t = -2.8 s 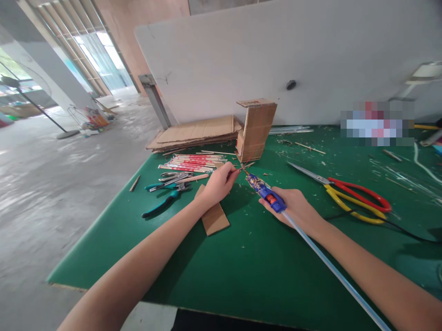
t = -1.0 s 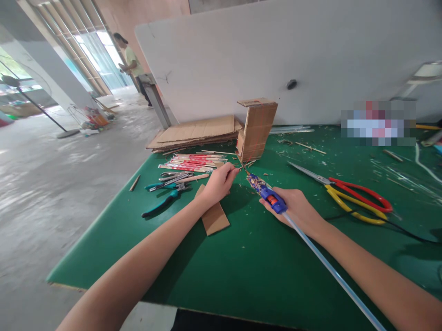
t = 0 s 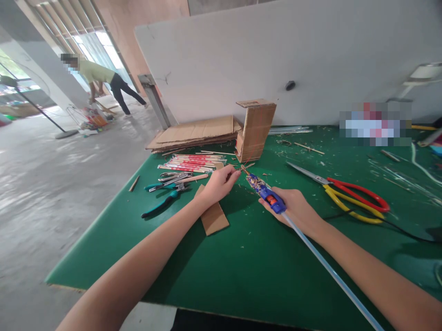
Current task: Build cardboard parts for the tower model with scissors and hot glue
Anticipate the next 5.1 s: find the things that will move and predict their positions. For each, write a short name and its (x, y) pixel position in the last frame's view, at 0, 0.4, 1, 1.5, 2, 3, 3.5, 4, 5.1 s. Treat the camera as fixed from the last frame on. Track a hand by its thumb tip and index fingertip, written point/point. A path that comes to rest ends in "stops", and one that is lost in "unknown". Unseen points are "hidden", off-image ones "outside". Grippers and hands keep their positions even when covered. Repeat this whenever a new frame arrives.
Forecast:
blue hot glue gun: (267, 194) (267, 194) (268, 193) (269, 193) (269, 194) (267, 193) (266, 196) (293, 172) (283, 175)
right hand: (261, 201)/(271, 206) (264, 201)/(271, 206) (263, 201)/(271, 206) (262, 200)/(272, 206) (263, 200)/(273, 206) (263, 201)/(272, 206) (265, 204)/(272, 208) (282, 178)/(282, 186) (277, 178)/(283, 190)

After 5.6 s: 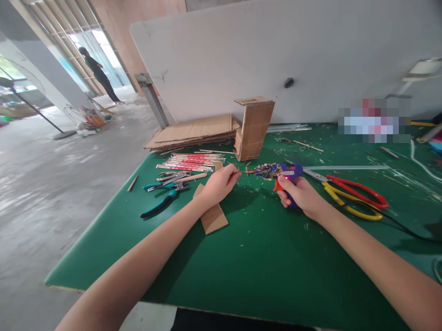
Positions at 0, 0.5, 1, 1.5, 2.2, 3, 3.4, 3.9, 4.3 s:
right hand: (276, 177)/(282, 190) (276, 177)/(281, 190) (275, 183)/(282, 193) (274, 185)/(282, 194) (275, 186)/(281, 193) (275, 183)/(282, 193) stops

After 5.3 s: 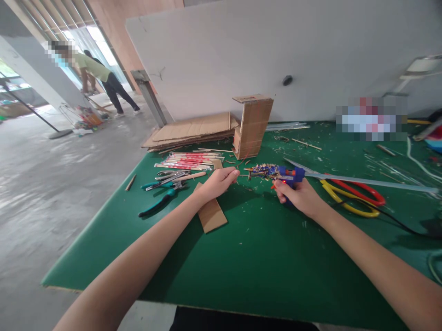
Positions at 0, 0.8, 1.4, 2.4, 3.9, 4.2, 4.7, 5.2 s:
blue hot glue gun: (282, 174) (291, 170) (277, 176) (280, 175) (275, 182) stops
wooden stick with small cardboard disc: (247, 176) (245, 169) (243, 161) (240, 168) stops
left hand: (239, 170)/(232, 183) (238, 168)/(230, 182) (235, 165)/(234, 174) (242, 159)/(247, 161) (243, 156)/(243, 158) (245, 157)/(241, 159) (247, 157)/(240, 161) (249, 158)/(239, 162)
right hand: (273, 181)/(277, 189) (282, 173)/(282, 184) (270, 184)/(277, 189) (271, 183)/(271, 188) (268, 190)/(269, 192) stops

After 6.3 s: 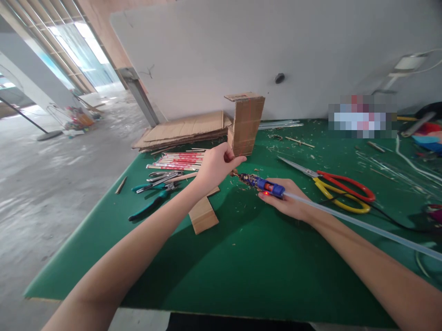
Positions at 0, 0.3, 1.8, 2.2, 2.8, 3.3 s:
blue hot glue gun: (264, 186) (261, 188) (258, 190) (256, 196) (254, 202) (270, 183)
left hand: (244, 158)/(230, 162) (242, 156)/(227, 162) (237, 164)/(230, 173) (240, 167)/(230, 175) (238, 167)/(227, 174) (224, 164)/(220, 171)
right hand: (259, 194)/(264, 197) (258, 196)/(264, 199) (254, 198)/(261, 201) (254, 204)/(261, 204) (257, 208)/(258, 204) (261, 190)/(269, 196)

